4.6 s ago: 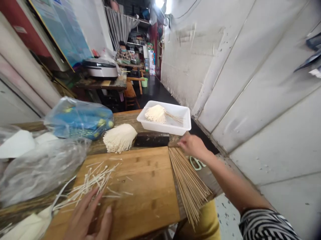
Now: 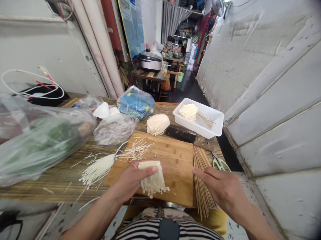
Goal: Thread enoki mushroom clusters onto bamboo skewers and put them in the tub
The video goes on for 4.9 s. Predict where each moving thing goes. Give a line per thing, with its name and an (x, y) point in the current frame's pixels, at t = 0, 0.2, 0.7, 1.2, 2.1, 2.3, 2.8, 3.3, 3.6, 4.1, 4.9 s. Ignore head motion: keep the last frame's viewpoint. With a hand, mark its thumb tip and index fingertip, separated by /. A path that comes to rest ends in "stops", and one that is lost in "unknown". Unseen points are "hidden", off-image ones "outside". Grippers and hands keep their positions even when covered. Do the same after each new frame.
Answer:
flat enoki mushroom cluster: (153, 178) (153, 179) (154, 181) (155, 180) (158, 174) (157, 176) (158, 177) (162, 169) (161, 174) (160, 178) (159, 174)
bamboo skewer: (182, 168) (182, 169) (182, 171) (179, 170) (180, 164) (180, 166) (179, 167) (181, 164) (181, 167) (182, 169) (176, 163)
left hand: (159, 167)/(162, 167) (160, 169)/(163, 169) (163, 173)/(165, 173) (165, 174)/(165, 172) (159, 167)/(163, 167) (160, 169)/(165, 168) (161, 170)/(166, 169) (157, 166)/(164, 160) (158, 170)/(167, 166) (160, 173)/(169, 171) (159, 163)/(166, 162)
right hand: (206, 178)/(193, 169) (206, 178)/(193, 171) (206, 178)/(192, 172) (200, 175)/(188, 170) (200, 170)/(188, 166) (200, 171)/(187, 168) (197, 170)/(184, 171) (198, 168)/(185, 167) (199, 170)/(186, 170) (198, 172)/(185, 172) (182, 164)/(179, 168)

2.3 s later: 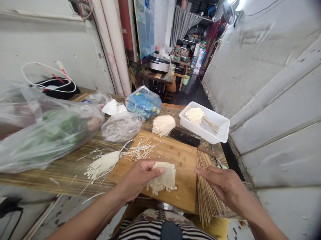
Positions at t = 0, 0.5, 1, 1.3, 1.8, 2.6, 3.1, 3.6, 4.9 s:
flat enoki mushroom cluster: (164, 177) (165, 179) (168, 171) (168, 176) (168, 180) (164, 176) (175, 145) (184, 145) (198, 109)
bamboo skewer: (187, 170) (186, 170) (189, 168) (188, 171) (189, 172) (182, 166) (192, 152) (197, 153) (207, 113)
left hand: (168, 171)/(172, 170) (169, 172)/(173, 171) (166, 168)/(171, 162) (167, 171)/(174, 169) (170, 175)/(178, 174) (167, 165)/(173, 164) (151, 161)/(150, 150) (120, 167)/(123, 164) unknown
right hand: (208, 177)/(194, 172) (204, 176)/(191, 175) (206, 173)/(193, 171) (207, 176)/(194, 174) (205, 177)/(192, 176) (188, 168)/(185, 171) (197, 158)/(193, 155) (201, 163)/(199, 160) (206, 114)/(208, 113)

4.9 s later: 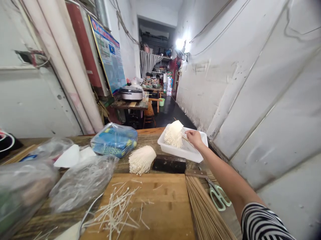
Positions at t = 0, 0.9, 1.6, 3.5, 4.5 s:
flat enoki mushroom cluster: (175, 131) (172, 137) (172, 137) hidden hidden
flat enoki mushroom cluster: (70, 233) (70, 233) outside (117, 197) (116, 202)
crumpled clear plastic bag: (83, 183) (83, 183) (83, 183) (83, 183) (69, 169)

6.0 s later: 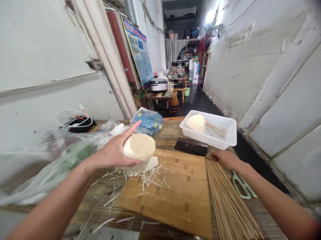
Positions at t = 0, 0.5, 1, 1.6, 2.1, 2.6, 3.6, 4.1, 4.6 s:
thick enoki mushroom bunch: (137, 153) (155, 192) (157, 190) (149, 192) stops
cleaver with wooden handle: (192, 147) (192, 148) (190, 156) (194, 197) (191, 205) (190, 208) (190, 209) (187, 205) (183, 203)
left hand: (140, 159)/(140, 121) (164, 204)/(170, 168) (170, 194)/(168, 169) (165, 189)/(165, 168) (173, 202)/(169, 174) (173, 202)/(168, 174) (173, 203)/(167, 174) (172, 200)/(165, 173) (173, 200)/(164, 172)
right hand: (216, 158)/(215, 159) (213, 157)/(213, 152) (212, 200)/(212, 201) (210, 222)/(214, 235) (207, 237)/outside (206, 236)/outside (207, 237)/outside (199, 229)/(203, 237) (194, 228)/(198, 235)

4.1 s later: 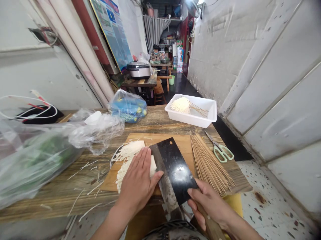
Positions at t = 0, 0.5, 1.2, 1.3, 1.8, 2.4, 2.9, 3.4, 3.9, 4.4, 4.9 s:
cleaver with wooden handle: (174, 173) (171, 172) (151, 168) (147, 167) (118, 120) (162, 133) (179, 170) (178, 174) (179, 176) (178, 178) (178, 178)
flat enoki mushroom cluster: hidden hidden (143, 165) (140, 163) (108, 117) (136, 144) (131, 148) stops
left hand: (160, 172)/(151, 150) (160, 172)/(150, 150) (156, 169)/(145, 148) (153, 168)/(142, 146) (122, 118)/(116, 105) (144, 140)/(143, 136) (153, 169)/(150, 147) unknown
right hand: (185, 188)/(189, 193) (180, 188)/(185, 193) (157, 184)/(164, 185) (156, 187)/(163, 189) (131, 134)/(133, 135) (168, 138)/(170, 142) (193, 184)/(195, 191) (191, 188)/(192, 194) (192, 193)/(194, 200) stops

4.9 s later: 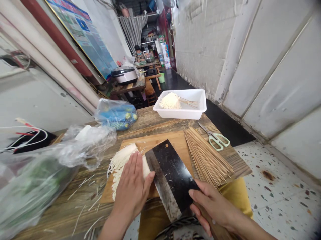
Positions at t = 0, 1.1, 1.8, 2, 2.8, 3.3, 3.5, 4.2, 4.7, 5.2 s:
cleaver with wooden handle: (172, 177) (156, 169) (124, 175) (82, 144) (159, 131) (172, 168) (171, 169) (170, 172) (170, 179) (154, 172)
flat enoki mushroom cluster: hidden (139, 166) (112, 164) (70, 141) (129, 151) (122, 155) stops
left hand: (151, 173)/(142, 153) (149, 170)/(138, 153) (122, 164)/(111, 146) (92, 136)/(80, 124) (135, 142)/(132, 139) (150, 175)/(143, 154) (150, 174)/(143, 154) unknown
right hand: (187, 191)/(190, 198) (168, 183)/(172, 187) (137, 194)/(138, 199) (106, 161)/(103, 165) (170, 143)/(172, 146) (185, 179)/(188, 185) (185, 181)/(190, 187) (185, 184)/(189, 190) (181, 189)/(186, 195) (166, 187)/(167, 190)

